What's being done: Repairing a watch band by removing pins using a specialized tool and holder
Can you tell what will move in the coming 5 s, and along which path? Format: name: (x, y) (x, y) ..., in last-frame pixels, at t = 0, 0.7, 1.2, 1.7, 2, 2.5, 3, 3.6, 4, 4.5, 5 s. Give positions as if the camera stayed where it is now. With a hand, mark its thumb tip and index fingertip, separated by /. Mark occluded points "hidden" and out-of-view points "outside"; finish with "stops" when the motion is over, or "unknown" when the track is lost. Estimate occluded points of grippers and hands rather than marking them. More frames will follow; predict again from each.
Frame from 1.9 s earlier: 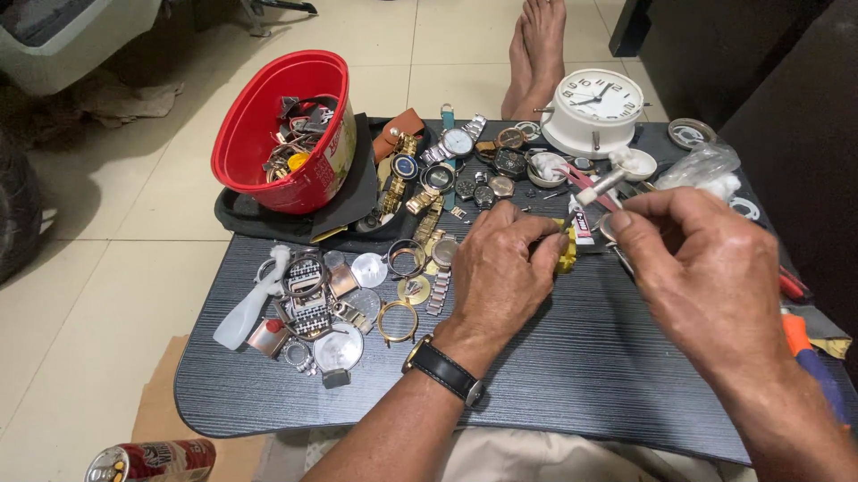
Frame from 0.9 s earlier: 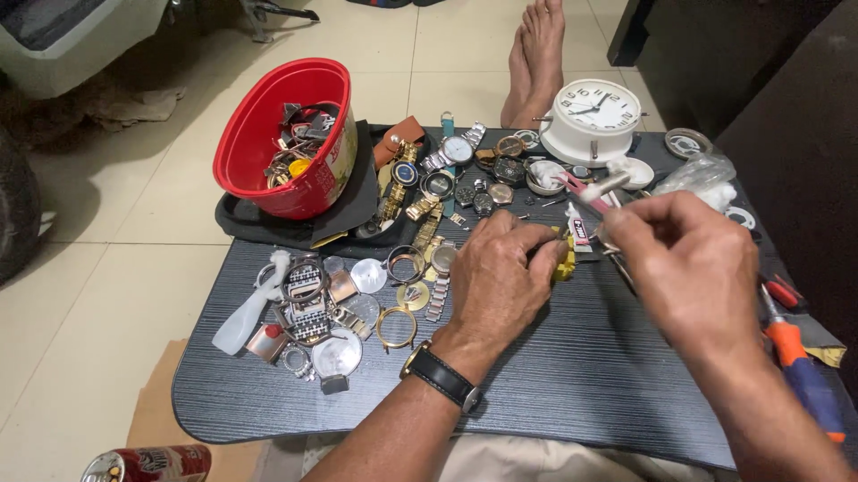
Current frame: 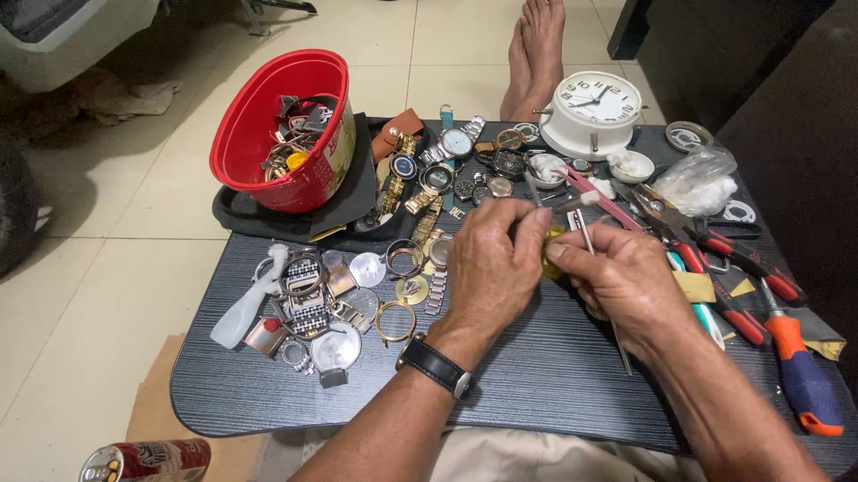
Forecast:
small watchmaker's hammer: (602, 278) (600, 277) (614, 272) (620, 274) (619, 276) (616, 279) (620, 278) (613, 284) (618, 286) (612, 294) (614, 292)
yellow watch band holder block: (552, 254) (556, 261) (566, 260) (570, 258) (573, 256) (573, 265) (569, 240) (558, 235) (563, 240) (545, 255) (547, 267)
silver metal watch band: hidden (557, 233) (564, 237) hidden hidden hidden (553, 257) (552, 250) (551, 245) (488, 232) (497, 240)
thin metal pin punch: (534, 193) (544, 195) (558, 200) (583, 213) (588, 213) (592, 220) (586, 219) (578, 218) (572, 217) (508, 191) (532, 191)
left hand: (542, 210)/(541, 218) (540, 213)/(547, 226) (547, 226)/(553, 239) (575, 253)/(568, 248) (567, 251)/(566, 240) (573, 250)/(571, 241) (578, 256)/(576, 246) (564, 265)/(558, 271) (555, 240)/(555, 248) (502, 213)/(511, 218) (525, 208)/(530, 213)
right hand: (553, 250)/(554, 247) (556, 252)/(560, 254) (576, 231)/(572, 232) (578, 226)/(579, 227) (576, 224)/(577, 230) (578, 228)/(577, 234) (584, 221)/(587, 243) (570, 236)/(573, 251) (572, 228)/(571, 214) (550, 268)/(558, 227) (564, 253)/(561, 243)

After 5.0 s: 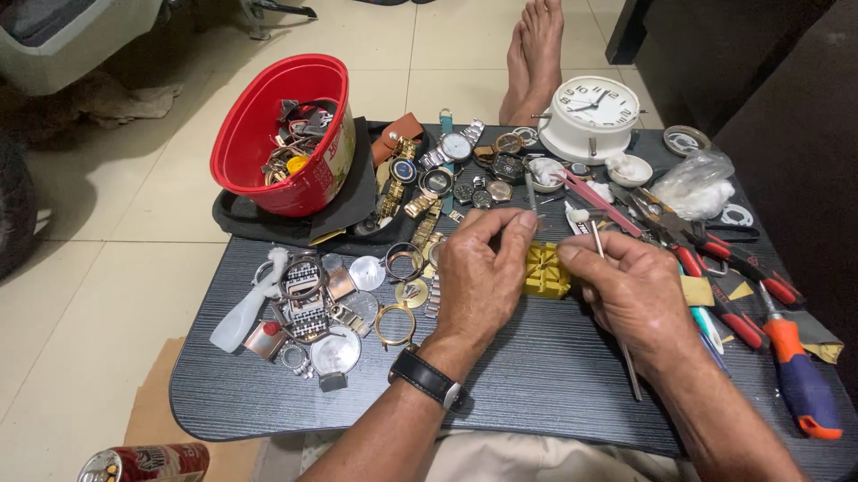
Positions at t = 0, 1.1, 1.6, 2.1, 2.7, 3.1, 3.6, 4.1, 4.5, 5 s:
small watchmaker's hammer: (613, 295) (619, 280) (620, 277) (607, 281) (612, 284) (615, 282) (615, 282) (628, 280) (631, 281) (618, 286)
silver metal watch band: (496, 242) (533, 252) (534, 233) (539, 233) (541, 233) (535, 233) (541, 239) (528, 230) (539, 240) (531, 231)
thin metal pin punch: (531, 194) hidden hidden hidden (584, 240) (587, 236) (590, 231) (594, 227) (590, 229) (585, 232)
left hand: (524, 211)/(529, 216) (554, 243)/(561, 253) (534, 222)/(548, 228) (536, 218)/(547, 229) (530, 220)/(540, 239) (525, 219)/(538, 234) (524, 218)/(537, 230) (539, 234)/(544, 225) (553, 240)/(557, 228) (541, 227)/(547, 228)
right hand: (563, 256)/(560, 245) (563, 226)/(565, 229) (579, 228)/(579, 232) (553, 239)/(549, 239) (554, 245)/(553, 243) (568, 230)/(565, 234) (557, 236)/(553, 240) (587, 240)/(573, 219) (595, 219)/(598, 234) (565, 242)/(561, 245)

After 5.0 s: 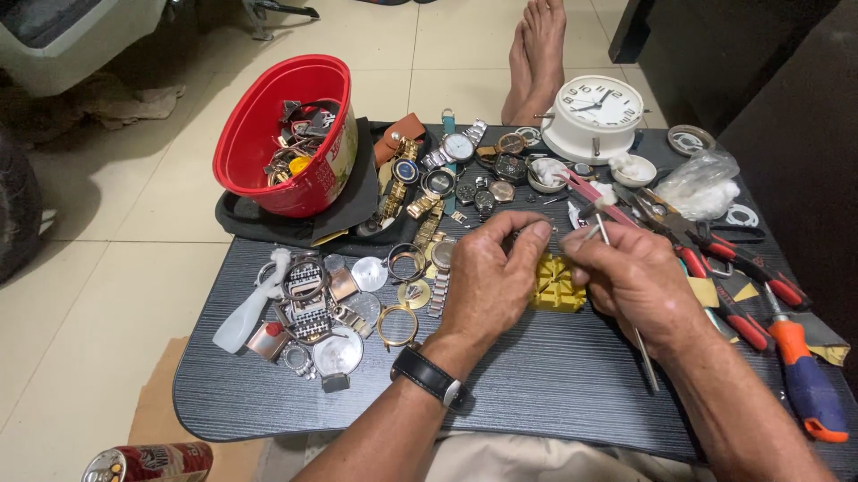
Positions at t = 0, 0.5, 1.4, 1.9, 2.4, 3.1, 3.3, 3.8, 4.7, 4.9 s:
silver metal watch band: (534, 233) (539, 240) (549, 253) (544, 261) (542, 263) (534, 242) (536, 248) (538, 266) (548, 270) (547, 270)
thin metal pin punch: (589, 233) (579, 238) (592, 234) (600, 230) (577, 247) (581, 251) stops
left hand: (544, 228)/(550, 230) (540, 225)/(550, 229) (551, 256)/(557, 246) (559, 264)/(562, 250) (560, 266)/(562, 253) (552, 245)/(550, 221) (558, 246)/(561, 234) (563, 257)/(564, 254) (561, 271)/(565, 264) (561, 271)/(564, 263)
right hand: (568, 243)/(564, 247) (554, 248)/(552, 247) (579, 235)/(570, 239) (589, 230)/(577, 224) (589, 222)/(593, 241) (573, 239)/(567, 250) (573, 239)/(575, 253) (597, 218)/(597, 238) stops

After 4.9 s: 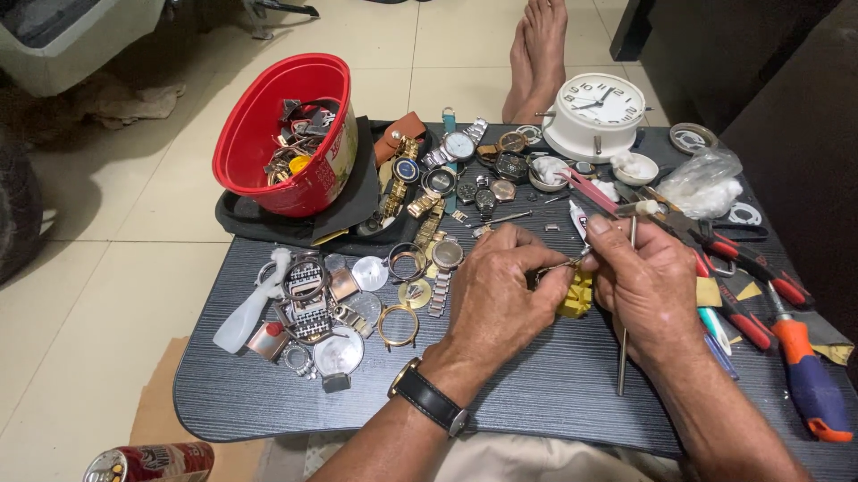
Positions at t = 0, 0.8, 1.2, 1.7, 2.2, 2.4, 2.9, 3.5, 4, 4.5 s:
small watchmaker's hammer: (629, 295) (626, 292) (606, 248) (608, 252) (667, 248) (663, 241) (660, 238) (654, 290) (639, 296) (638, 299)
left hand: (562, 269)/(566, 262) (563, 269)/(566, 263) (560, 272)/(561, 273) (559, 267)/(552, 279) (574, 264)/(572, 268) (574, 263)/(570, 267) (576, 263)/(572, 269) (575, 264)/(576, 267) (563, 269)/(574, 260) (563, 272)/(567, 264)
right hand: (596, 220)/(596, 237) (590, 228)/(595, 247) (575, 231)/(611, 268) (573, 239)/(590, 271) (636, 236)/(627, 243) (647, 227)/(642, 242) (643, 221)/(635, 224) (595, 235)/(593, 238) (599, 230)/(597, 249) (603, 231)/(596, 243)

